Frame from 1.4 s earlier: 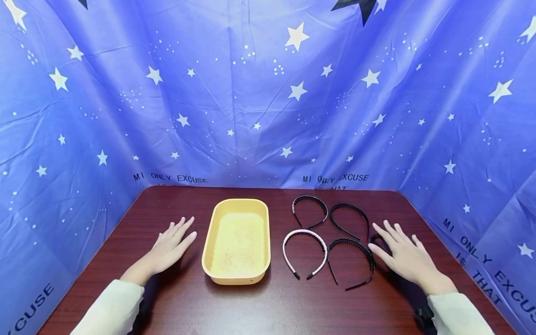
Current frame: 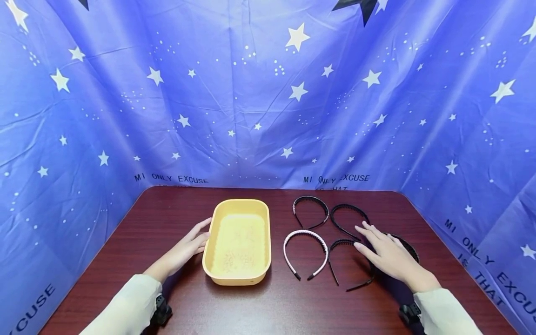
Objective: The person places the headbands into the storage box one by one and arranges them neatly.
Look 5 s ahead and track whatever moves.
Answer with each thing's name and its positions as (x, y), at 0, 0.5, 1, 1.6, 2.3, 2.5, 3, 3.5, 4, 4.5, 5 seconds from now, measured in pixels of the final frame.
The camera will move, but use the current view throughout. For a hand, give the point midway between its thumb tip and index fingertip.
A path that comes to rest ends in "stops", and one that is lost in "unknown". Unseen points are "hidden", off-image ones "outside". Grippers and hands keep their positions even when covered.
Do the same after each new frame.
pale pink toothed headband: (306, 253) (306, 253) (306, 253) (306, 253) (304, 254) (302, 253) (302, 249) (296, 236) (276, 231) (255, 232) (242, 233)
right hand: (361, 237) (344, 238) (329, 240) (323, 241) (319, 236) (319, 235) (319, 232) (312, 220) (293, 213) (273, 213) (260, 215)

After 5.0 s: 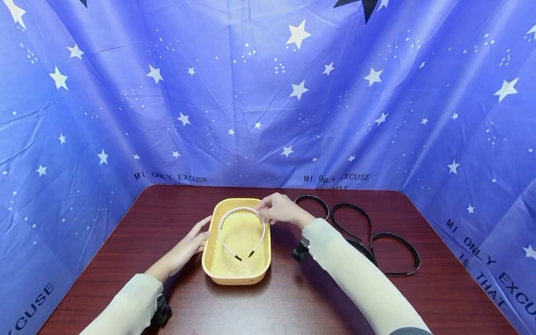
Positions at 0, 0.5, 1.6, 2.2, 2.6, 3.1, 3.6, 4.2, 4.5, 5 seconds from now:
pale pink toothed headband: (242, 233) (238, 236) (237, 242) stops
right hand: (260, 214) (255, 218) (252, 223) (251, 222) (250, 221) (257, 216) (264, 216) (284, 222) (299, 223) (326, 223)

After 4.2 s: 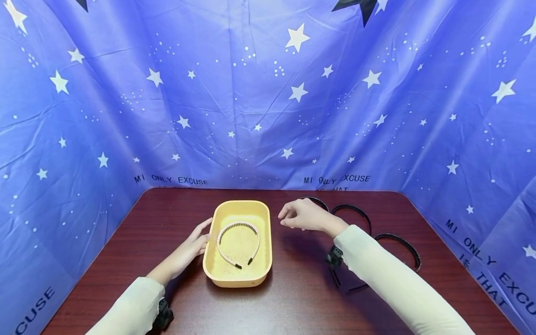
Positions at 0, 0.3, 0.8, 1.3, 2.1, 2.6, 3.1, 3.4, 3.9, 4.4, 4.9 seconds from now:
right hand: (285, 223) (299, 224) (327, 224) (351, 235) (377, 256) (378, 264) (375, 264) (375, 264) (374, 262) (374, 259) (371, 254)

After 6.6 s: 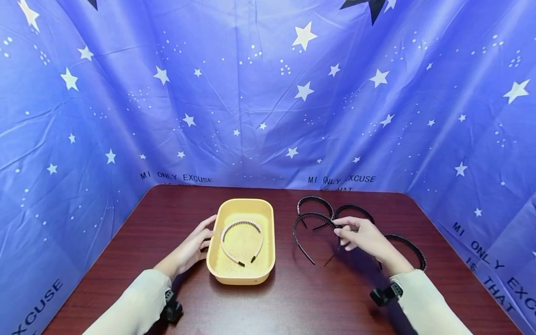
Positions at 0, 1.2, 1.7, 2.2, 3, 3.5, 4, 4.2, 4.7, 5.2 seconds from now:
black toothed headband: (317, 238) (263, 233) (251, 233) (242, 235) (241, 238) stops
right hand: (339, 228) (283, 219) (271, 219) (261, 218) (257, 222) stops

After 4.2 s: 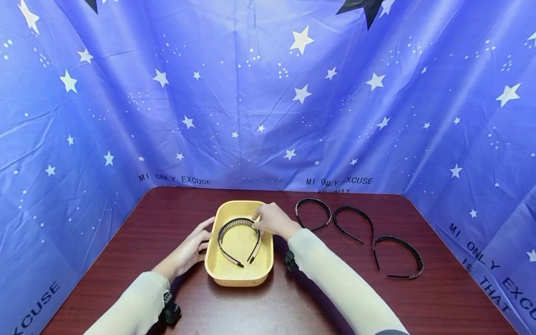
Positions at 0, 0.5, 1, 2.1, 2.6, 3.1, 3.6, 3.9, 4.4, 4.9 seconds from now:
right hand: (256, 225) (256, 224) (255, 224) (272, 222) (291, 225) (321, 230) (357, 235) (379, 236) (407, 241) (425, 251)

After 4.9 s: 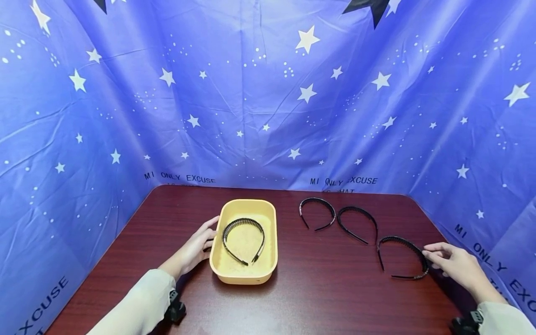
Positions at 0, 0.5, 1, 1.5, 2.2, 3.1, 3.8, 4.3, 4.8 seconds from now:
black headband with side decorations: (403, 258) (403, 258) (403, 257) (404, 258) (405, 259) (393, 246) (369, 240) (353, 236) (327, 231)
right hand: (431, 252) (434, 255) (430, 259) (429, 260) (430, 262) (417, 247) (394, 237) (376, 229) (348, 220)

